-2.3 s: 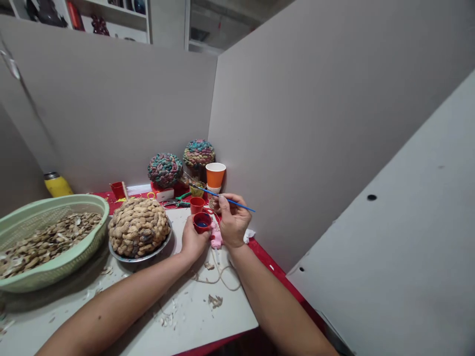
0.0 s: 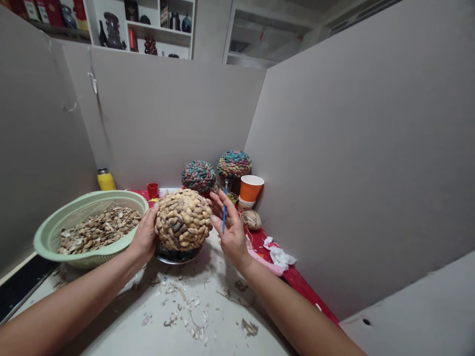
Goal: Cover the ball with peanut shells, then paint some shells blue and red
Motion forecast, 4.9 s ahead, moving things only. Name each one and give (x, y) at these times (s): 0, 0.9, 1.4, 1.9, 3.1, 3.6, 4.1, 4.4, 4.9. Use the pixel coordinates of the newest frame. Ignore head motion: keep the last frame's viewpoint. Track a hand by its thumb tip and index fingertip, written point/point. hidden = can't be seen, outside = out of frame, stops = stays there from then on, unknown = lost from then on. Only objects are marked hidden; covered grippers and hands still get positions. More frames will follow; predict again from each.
blue paintbrush: (225, 210) (215, 217) (249, 203) (270, 208) (255, 219) (251, 223) (254, 220) (261, 218) (264, 218)
ball covered in tan peanut shells: (183, 220) (178, 231) stops
left hand: (160, 202)/(170, 201) (157, 216)/(162, 213) (150, 221)/(154, 217) (148, 226)/(155, 219) stops
right hand: (212, 215)/(218, 191) (205, 222)/(208, 200) (247, 201)/(237, 189) (269, 198)/(262, 207) (250, 213)/(251, 217) (245, 219)/(247, 224) (250, 213)/(250, 222) (259, 208)/(260, 219) (266, 205)/(268, 217)

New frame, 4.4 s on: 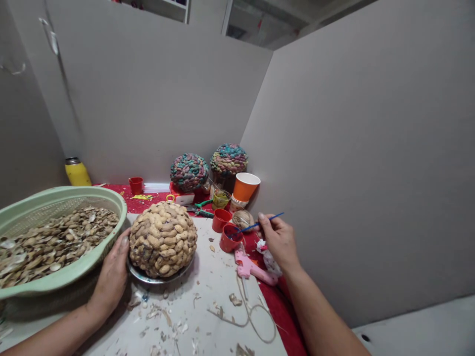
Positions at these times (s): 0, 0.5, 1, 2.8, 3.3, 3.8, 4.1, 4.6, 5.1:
blue paintbrush: (259, 224) (262, 224) (250, 228) hidden (231, 237) (202, 244) (211, 253) (201, 268) (196, 272)
right hand: (258, 214)/(257, 225) (266, 210)/(265, 222) (245, 221)/(245, 230) unknown

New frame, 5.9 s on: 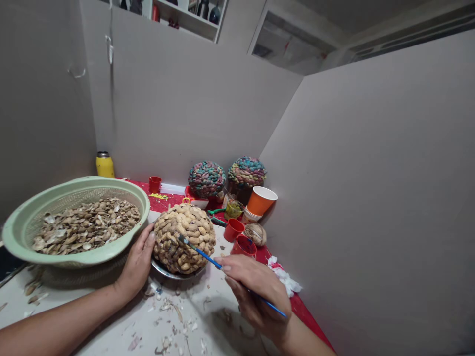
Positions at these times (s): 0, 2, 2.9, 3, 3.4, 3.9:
blue paintbrush: (230, 274) (244, 216) (280, 250) (274, 248) (272, 250) (262, 249)
red cup of red paint: (155, 185) (155, 185) (155, 185) (155, 185) (156, 183) (159, 174)
left hand: (154, 232)/(156, 223) (147, 228)/(154, 220) (164, 162)/(157, 153) (164, 163)/(160, 158) (164, 175)/(161, 170) (166, 168)/(163, 164)
right hand: (230, 277)/(220, 276) (232, 226)/(236, 212) (269, 256)/(269, 244) (264, 256)/(264, 246) (264, 260)/(259, 247) (255, 258)/(251, 246)

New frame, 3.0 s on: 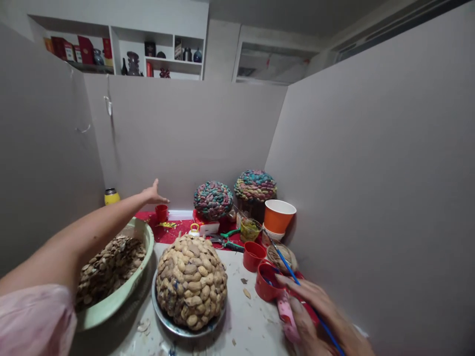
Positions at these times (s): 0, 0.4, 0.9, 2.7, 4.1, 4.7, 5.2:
blue paintbrush: (303, 289) (301, 291) (289, 290) hidden outside outside outside
red cup of red paint: (162, 213) (162, 212) (164, 203) outside outside outside outside
left hand: (167, 192)/(164, 187) (170, 203)/(167, 199) (170, 196)/(167, 192) outside outside outside outside
right hand: (293, 301)/(288, 288) (295, 306)/(283, 288) (282, 302)/(273, 286) unknown

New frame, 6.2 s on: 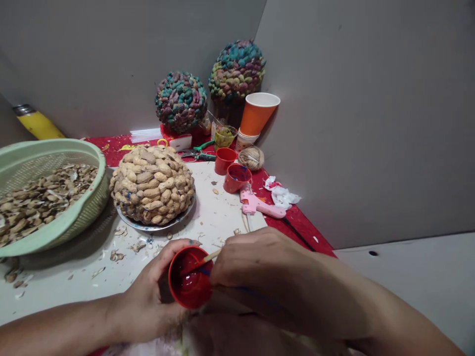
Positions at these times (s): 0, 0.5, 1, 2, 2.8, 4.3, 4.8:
blue paintbrush: (237, 288) (220, 273) (224, 260) (226, 222) (208, 200) (208, 200) (212, 195)
red cup of red paint: (191, 277) (192, 279) (190, 278) (177, 258) (175, 263) (180, 260) (181, 256)
wooden stirring stick: (203, 261) (200, 252) (195, 318) (177, 277) (170, 286) (176, 279) (180, 276)
left hand: (201, 307)/(197, 250) (201, 307)/(197, 249) (201, 309)/(195, 248) (192, 282)/(179, 235) (185, 295)/(172, 236) (186, 293)/(174, 234) (186, 278)/(180, 233)
right hand: (222, 291)/(213, 305) (213, 281)/(207, 292) (207, 271)/(207, 283) (229, 204)/(224, 219) (204, 192)/(199, 200) (204, 196)/(196, 201) (206, 191)/(198, 197)

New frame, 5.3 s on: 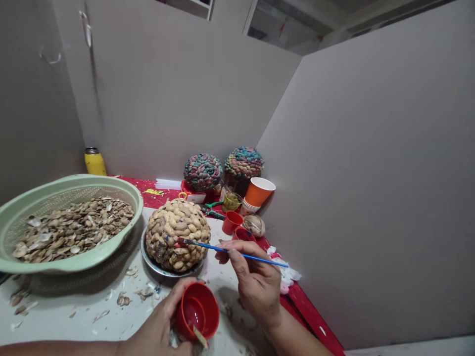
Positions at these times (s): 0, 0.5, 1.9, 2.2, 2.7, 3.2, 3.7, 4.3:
blue paintbrush: (234, 253) (240, 254) (247, 259) (243, 261) (233, 261) (243, 251) (235, 256) (236, 258)
red cup of red paint: (198, 311) (200, 314) (202, 314) (203, 313) (204, 316) (204, 318) stops
wooden stirring stick: (198, 334) (202, 339) (216, 309) (215, 308) (217, 311) (217, 312) (219, 314) (219, 316)
left hand: (196, 345)/(201, 288) (198, 346)/(204, 292) outside/(211, 298) outside/(208, 300) outside/(212, 307) outside/(212, 306) outside/(212, 304) outside/(212, 310)
right hand: (230, 251)/(224, 249) (236, 252)/(231, 248) (237, 261)/(232, 256) (234, 262)/(228, 257) (229, 259)/(223, 258) (239, 248)/(232, 251) (231, 257)/(224, 253) (228, 261)/(222, 253)

